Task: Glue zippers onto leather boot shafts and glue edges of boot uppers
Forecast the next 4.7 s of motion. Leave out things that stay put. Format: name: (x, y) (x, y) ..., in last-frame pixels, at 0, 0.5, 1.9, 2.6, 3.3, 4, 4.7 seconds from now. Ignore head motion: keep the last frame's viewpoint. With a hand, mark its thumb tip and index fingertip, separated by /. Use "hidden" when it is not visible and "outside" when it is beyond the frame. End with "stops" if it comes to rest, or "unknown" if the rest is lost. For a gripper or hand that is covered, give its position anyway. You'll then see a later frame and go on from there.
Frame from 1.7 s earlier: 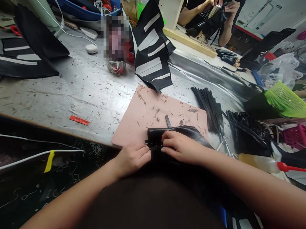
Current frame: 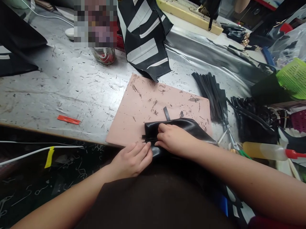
glossy black leather boot shaft with zipper: (174, 135) (173, 134) (175, 135) (177, 136) (177, 136) (182, 137) (181, 135)
left hand: (145, 157)/(151, 151) (147, 159)/(156, 148) (158, 159)/(164, 141) (165, 152)/(170, 143) (174, 153)/(181, 145) (175, 149)/(179, 144) (180, 146)/(180, 144)
right hand: (156, 143)/(160, 142) (160, 139)/(164, 139) (175, 137)/(176, 139) (182, 137)/(189, 142) (185, 135)/(186, 139) (198, 139)/(202, 141) (199, 137)/(205, 139)

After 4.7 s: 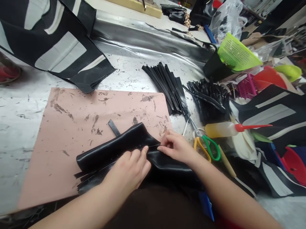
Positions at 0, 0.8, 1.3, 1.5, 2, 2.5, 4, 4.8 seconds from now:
glossy black leather boot shaft with zipper: (140, 153) (140, 149) (137, 160) (137, 161) (133, 154) (127, 158) (131, 155) (132, 153)
thin silver marking pen: hidden hidden (275, 160) (210, 127) outside (136, 155) (121, 173) (121, 171)
left hand: (141, 167)/(141, 163) (139, 178)/(142, 161) (117, 194)/(122, 173) (115, 194)/(122, 173) (114, 191)/(120, 173) (111, 190)/(118, 174) stops
right hand: (159, 148)/(164, 149) (184, 136)/(185, 130) (224, 142)/(220, 139) (203, 125)/(197, 132) outside (122, 159)/(127, 140) (114, 174)/(116, 177) (114, 173)/(115, 174)

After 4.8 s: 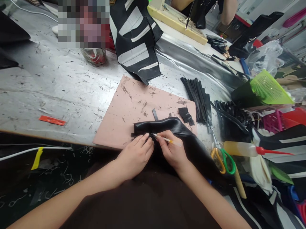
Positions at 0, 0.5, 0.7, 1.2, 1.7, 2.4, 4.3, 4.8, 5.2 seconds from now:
glossy black leather boot shaft with zipper: (167, 132) (167, 131) (168, 132) (167, 131) (167, 131) (169, 139) (231, 69) stops
thin silver marking pen: (163, 138) (170, 138) (168, 137) (167, 137) (168, 138) hidden hidden (200, 136) hidden
bunch of small black leather tabs: (186, 116) (186, 116) (186, 116) (186, 116) (186, 116) (186, 116) (186, 116) (188, 111) (203, 132)
left hand: (148, 152)/(153, 144) (148, 151)/(153, 143) (148, 151)/(153, 143) (148, 152)/(153, 144) (148, 152)/(153, 144) (151, 157)/(153, 144) (145, 121)/(143, 121) (187, 109)/(185, 103) (200, 132)/(201, 130)

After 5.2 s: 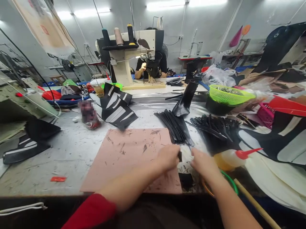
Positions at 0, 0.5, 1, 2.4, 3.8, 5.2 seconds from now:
bunch of small black leather tabs: (180, 156) (189, 172) (192, 172) (193, 171) (186, 175) (186, 175)
black boot upper with white tape strips: (280, 140) (280, 140) (280, 140) (280, 140) (168, 88) hidden
left hand: (176, 157)/(178, 154) (185, 177)/(188, 176) (187, 174)/(190, 172) (191, 168)/(190, 172) (174, 163)/(129, 129) unknown
right hand: (197, 160)/(193, 157) (202, 143)/(201, 139) (197, 153)/(196, 153) (265, 211)/(256, 210) unknown

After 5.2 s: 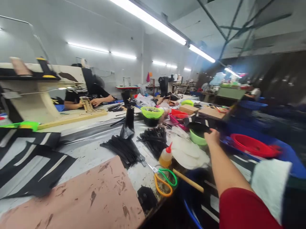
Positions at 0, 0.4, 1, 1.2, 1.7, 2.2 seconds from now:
black boot upper with white tape strips: (198, 129) (174, 129) (74, 130) outside outside outside

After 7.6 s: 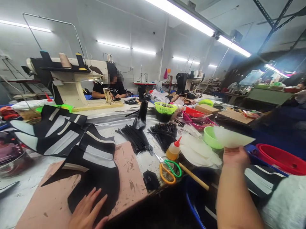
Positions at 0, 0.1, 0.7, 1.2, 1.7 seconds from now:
black boot upper with white tape strips: (93, 169) (92, 169) (80, 180) stops
cream reinforcement sheet: (232, 138) (217, 136) (80, 217) outside outside
left hand: (105, 217)/(107, 198) (107, 215)/(111, 201) outside outside outside
right hand: (238, 142)/(232, 139) (226, 144)/(224, 143) outside outside outside

